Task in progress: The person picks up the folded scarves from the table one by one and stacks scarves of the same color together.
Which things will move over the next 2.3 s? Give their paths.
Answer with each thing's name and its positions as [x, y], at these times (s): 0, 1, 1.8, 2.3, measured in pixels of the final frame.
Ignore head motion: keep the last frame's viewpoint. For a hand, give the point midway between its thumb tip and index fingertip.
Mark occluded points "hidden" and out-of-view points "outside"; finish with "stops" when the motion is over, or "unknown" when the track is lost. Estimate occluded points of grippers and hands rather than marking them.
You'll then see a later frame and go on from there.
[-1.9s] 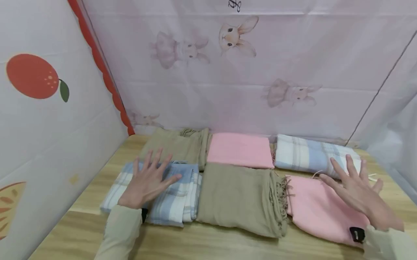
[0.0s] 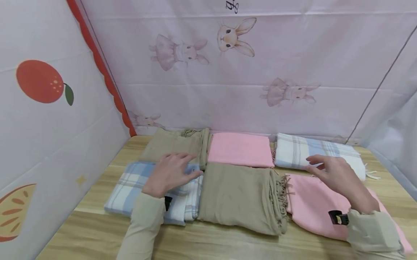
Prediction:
left hand: [197, 164] [221, 167] [243, 172] [250, 174]
right hand: [301, 165] [314, 172] [327, 177] [337, 178]

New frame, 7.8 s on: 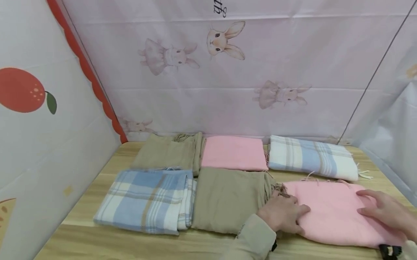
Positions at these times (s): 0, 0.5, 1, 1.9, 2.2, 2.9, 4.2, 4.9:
left hand: [305, 223] [300, 218] [284, 199] [260, 180] [253, 177] [240, 168] [226, 160] [223, 158]

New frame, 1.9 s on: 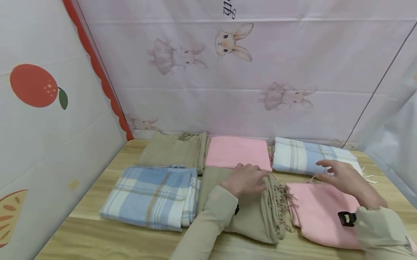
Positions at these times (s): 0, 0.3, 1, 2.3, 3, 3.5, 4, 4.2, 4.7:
left hand: [265, 181] [258, 177] [244, 168] [231, 160] [227, 158] [223, 156] [223, 155] [222, 154] [216, 153]
right hand: [313, 171] [303, 170] [287, 166] [272, 158] [264, 157] [259, 156] stops

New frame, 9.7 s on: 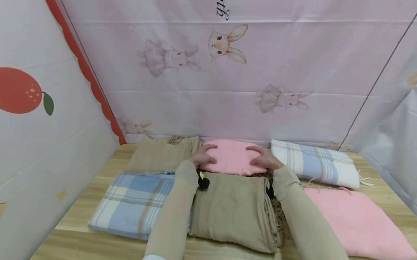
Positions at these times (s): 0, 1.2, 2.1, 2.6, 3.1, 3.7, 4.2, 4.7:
folded pink fringed scarf: [233, 156] [238, 148] [241, 139] [245, 142] [250, 145] [257, 147] [264, 149] [271, 153]
left hand: [214, 154] [219, 143] [219, 136] [222, 138] [226, 140] [231, 141] [237, 144] [242, 146]
right hand: [245, 155] [252, 145] [256, 136] [260, 137] [266, 140] [273, 142] [280, 144] [287, 146]

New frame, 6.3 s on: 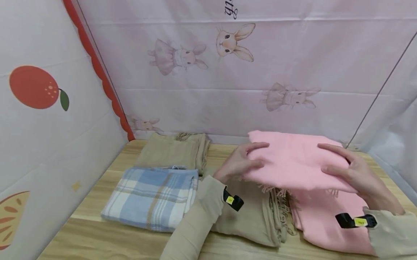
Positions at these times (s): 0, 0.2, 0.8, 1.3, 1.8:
folded pink fringed scarf: [296, 160] [297, 161] [305, 166] [316, 170] [327, 174]
left hand: [264, 154] [264, 155] [271, 160] [280, 164] [288, 169]
right hand: [316, 154] [318, 155] [327, 158] [341, 163] [352, 166]

